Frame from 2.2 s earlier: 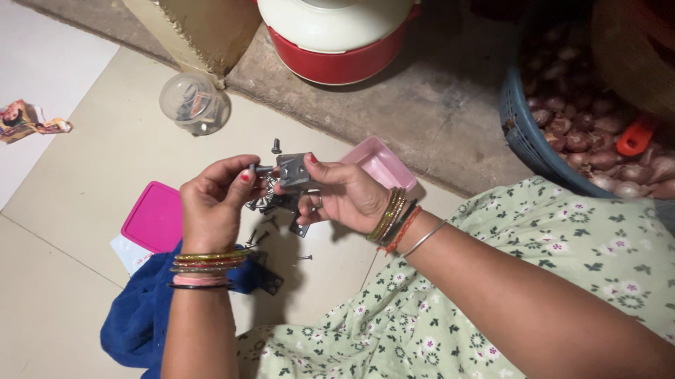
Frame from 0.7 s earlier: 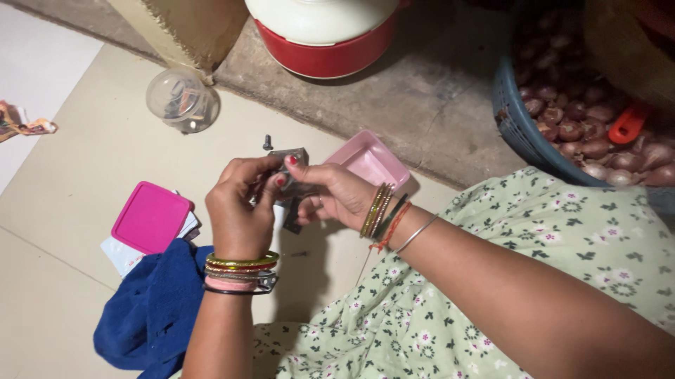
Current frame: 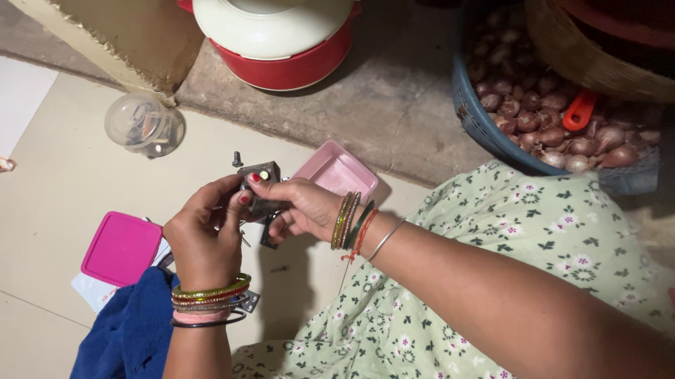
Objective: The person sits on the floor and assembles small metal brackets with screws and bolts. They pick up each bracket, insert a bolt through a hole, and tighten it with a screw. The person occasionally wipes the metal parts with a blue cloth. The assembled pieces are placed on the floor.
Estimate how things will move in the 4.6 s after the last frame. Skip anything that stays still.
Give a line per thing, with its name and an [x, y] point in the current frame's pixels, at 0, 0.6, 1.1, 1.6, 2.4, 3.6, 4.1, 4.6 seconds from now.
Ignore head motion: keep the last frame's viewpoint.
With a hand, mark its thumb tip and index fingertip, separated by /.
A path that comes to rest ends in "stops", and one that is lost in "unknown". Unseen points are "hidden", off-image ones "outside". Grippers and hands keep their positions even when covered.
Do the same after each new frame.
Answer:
grey metal bracket: [262, 204] [261, 199] [258, 194] [258, 188] [268, 194] [272, 191] [273, 193] [276, 195]
short dark metal bolt: [245, 187] [240, 187] [231, 186] [221, 184] [264, 178] hidden [253, 180] hidden
left hand: [243, 198]/[238, 183] [241, 196]/[225, 165] [241, 200]/[233, 183] [219, 187]/[215, 181] [251, 186]/[249, 172] [255, 185]/[241, 165] [260, 187]/[247, 175] [266, 181]/[265, 157]
right hand: [256, 179]/[252, 207] [251, 175]/[246, 203] [254, 167]/[249, 196] [265, 157]/[250, 194] stops

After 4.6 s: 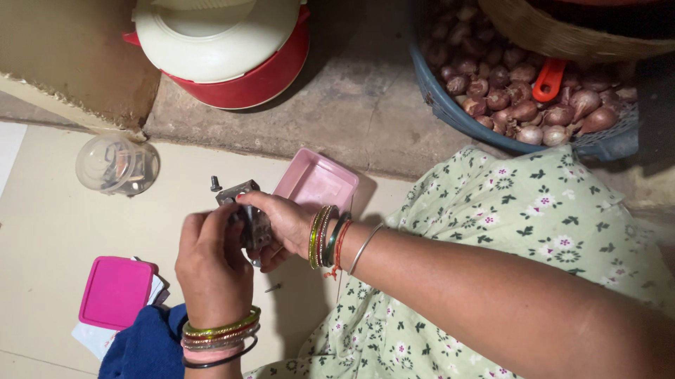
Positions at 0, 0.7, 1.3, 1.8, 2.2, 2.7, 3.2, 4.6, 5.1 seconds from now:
grey metal bracket: [252, 227] [251, 229] [252, 232] [247, 226] [247, 225] [252, 237] [250, 244] [231, 248] [237, 246]
left hand: [234, 217]/[230, 194] [222, 244]/[232, 212] [235, 220]/[228, 212] [224, 241]/[218, 208] [222, 231]/[217, 209] [225, 233]/[214, 229] [222, 248]/[224, 256] [221, 255]/[213, 235] [231, 251]/[225, 236]
right hand: [240, 193]/[235, 238] [234, 195]/[234, 242] [234, 199]/[237, 243] [235, 197]/[236, 242] [238, 197]/[235, 237] [237, 207]/[237, 243] [235, 219]/[237, 250] [233, 232]/[232, 248] [235, 230]/[232, 247]

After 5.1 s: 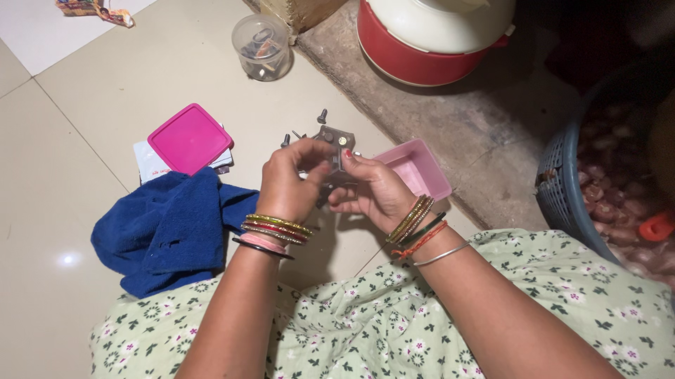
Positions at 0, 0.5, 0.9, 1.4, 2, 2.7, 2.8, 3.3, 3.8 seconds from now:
grey metal bracket: [334, 164] [336, 163] [333, 165] [335, 167] [327, 162] [333, 150] [358, 136] [393, 175] [381, 177]
left hand: [328, 164]/[332, 150] [324, 157]/[322, 160] [317, 156]/[322, 148] [318, 155]/[322, 140] [317, 155]/[313, 158] [321, 146]/[318, 135] [315, 140]/[300, 125] [304, 130]/[299, 130] [310, 132]/[307, 131]
right hand: [346, 151]/[325, 163] [343, 155]/[326, 159] [336, 154]/[325, 166] [340, 151]/[333, 170] [339, 160]/[325, 154] [347, 143]/[337, 138] [364, 124]/[362, 109] [396, 159]/[403, 153] [388, 173]/[373, 162]

